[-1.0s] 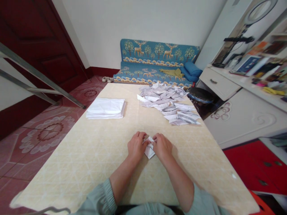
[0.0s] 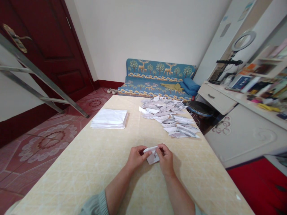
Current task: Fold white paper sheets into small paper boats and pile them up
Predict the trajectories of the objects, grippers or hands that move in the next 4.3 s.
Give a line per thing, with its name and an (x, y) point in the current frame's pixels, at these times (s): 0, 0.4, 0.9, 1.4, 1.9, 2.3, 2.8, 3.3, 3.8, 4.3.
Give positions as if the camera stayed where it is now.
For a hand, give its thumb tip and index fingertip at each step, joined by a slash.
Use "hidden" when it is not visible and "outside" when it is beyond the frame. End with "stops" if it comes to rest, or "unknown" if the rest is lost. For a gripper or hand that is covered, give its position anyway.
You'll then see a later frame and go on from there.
folded white paper boat: (152, 155) (152, 157) (151, 158) (149, 152) (148, 154) (151, 158) (152, 147) (153, 149) (153, 150) (148, 157)
left hand: (150, 152)/(150, 152) (150, 152)/(151, 155) (152, 154)/(149, 160) (149, 150)/(149, 153) (149, 151)/(148, 154) (152, 156)/(151, 158) (150, 149)/(150, 151) (148, 152)/(149, 146) (146, 153)/(148, 146) (138, 155)/(145, 149)
right hand: (157, 148)/(156, 150) (156, 149)/(156, 151) (153, 151)/(155, 150) (155, 149)/(156, 148) (156, 149)/(157, 151) (158, 149)/(159, 147) (151, 151)/(152, 147) (152, 153)/(154, 152) (153, 155)/(153, 150) (156, 157)/(152, 159)

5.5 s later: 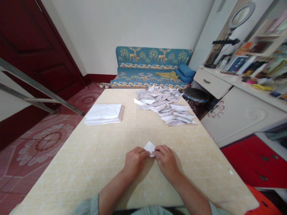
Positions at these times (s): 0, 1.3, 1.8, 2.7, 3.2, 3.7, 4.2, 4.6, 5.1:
folded white paper boat: (150, 149) (150, 147) (150, 147) (149, 146) (144, 146) (141, 142) (141, 142) (140, 143) (142, 146)
left hand: (147, 155)/(151, 155) (146, 147)/(145, 150) (146, 147)/(145, 145) (146, 145)/(147, 147) (148, 148)/(145, 148) (143, 144)/(140, 146) (142, 143)/(139, 146) (141, 143)/(140, 146) (147, 146)/(144, 150)
right hand: (156, 154)/(152, 155) (154, 145)/(155, 146) (153, 145)/(154, 143) (150, 143)/(152, 144) (149, 142)/(150, 144) (143, 144)/(148, 139) (144, 143)/(145, 146) (149, 140)/(145, 147) (146, 143)/(146, 145)

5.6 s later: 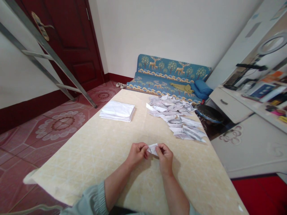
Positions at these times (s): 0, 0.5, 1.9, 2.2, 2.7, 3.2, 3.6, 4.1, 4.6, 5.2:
folded white paper boat: (152, 149) (151, 149) (152, 146) (152, 148) (157, 154) (151, 146) (153, 150) (154, 149) (148, 137) (149, 140)
left hand: (149, 146)/(149, 152) (143, 141)/(143, 151) (151, 147)/(150, 156) (149, 145)/(148, 157) (153, 150)/(150, 160) (150, 145)/(151, 155) (151, 147)/(152, 154) (153, 150)/(155, 148) (149, 140)/(153, 136) (151, 135)/(151, 136)
right hand: (157, 147)/(156, 149) (155, 146)/(155, 147) (154, 147)/(154, 152) (154, 147)/(153, 150) (163, 144)/(160, 153) (156, 145)/(156, 142) (156, 145)/(154, 144) (158, 146)/(157, 144) (150, 141)/(148, 138) (152, 136)/(151, 137)

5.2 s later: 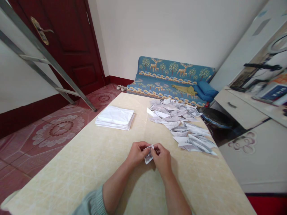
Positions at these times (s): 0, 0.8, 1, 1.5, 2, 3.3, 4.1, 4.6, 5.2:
folded white paper boat: (149, 154) (149, 157) (149, 156) (150, 156) (155, 157) (151, 149) (152, 154) (152, 152) (152, 151)
left hand: (151, 149)/(153, 148) (151, 151)/(152, 153) (152, 151)/(153, 153) (152, 149)/(152, 151) (157, 167)/(157, 157) (153, 148)/(149, 146) (152, 148)/(151, 149) (154, 150)/(153, 154) (152, 147)/(149, 146)
right hand: (153, 148)/(152, 150) (154, 148)/(153, 156) (155, 148)/(152, 149) (154, 147)/(155, 146) (157, 148)/(158, 149) (156, 148)/(156, 149) (156, 148)/(155, 151) (156, 147)/(155, 147) (156, 148)/(155, 152)

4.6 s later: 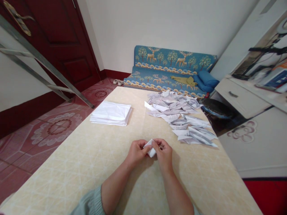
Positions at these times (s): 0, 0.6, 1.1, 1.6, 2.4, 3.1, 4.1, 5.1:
folded white paper boat: (151, 148) (150, 147) (153, 151) (152, 143) (147, 147) (150, 142) (149, 140) (146, 142)
left hand: (152, 145)/(151, 149) (150, 142)/(147, 142) (151, 147)/(150, 150) (153, 146)/(150, 146) (147, 140)/(148, 145) (149, 144)/(152, 139) (147, 146)/(150, 135) (146, 146)/(151, 139)

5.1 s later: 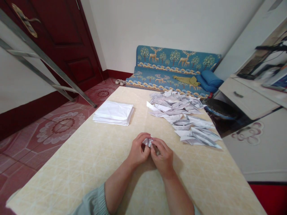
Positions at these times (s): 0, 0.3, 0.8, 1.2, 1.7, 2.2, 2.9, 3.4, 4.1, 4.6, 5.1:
folded white paper boat: (148, 142) (150, 143) (151, 143) (151, 144) (154, 144) (152, 145) (152, 147) (155, 145) (152, 142) stops
left hand: (148, 146)/(153, 139) (143, 145)/(150, 138) (146, 140)/(148, 136) (143, 140)/(147, 136) (148, 148)/(156, 144) (144, 145)/(151, 139) (148, 146)/(152, 146) (155, 155)/(155, 145) (152, 146)/(149, 146) (151, 145)/(147, 139) (152, 146)/(148, 134)
right hand: (154, 146)/(150, 142) (160, 143)/(156, 141) (158, 144)/(157, 140) (159, 144)/(158, 140) (160, 143)/(161, 139) (158, 149)/(153, 141) (154, 145)/(153, 142) (160, 143)/(157, 140) (159, 142)/(158, 141) (153, 146)/(154, 144) (155, 144)/(156, 145)

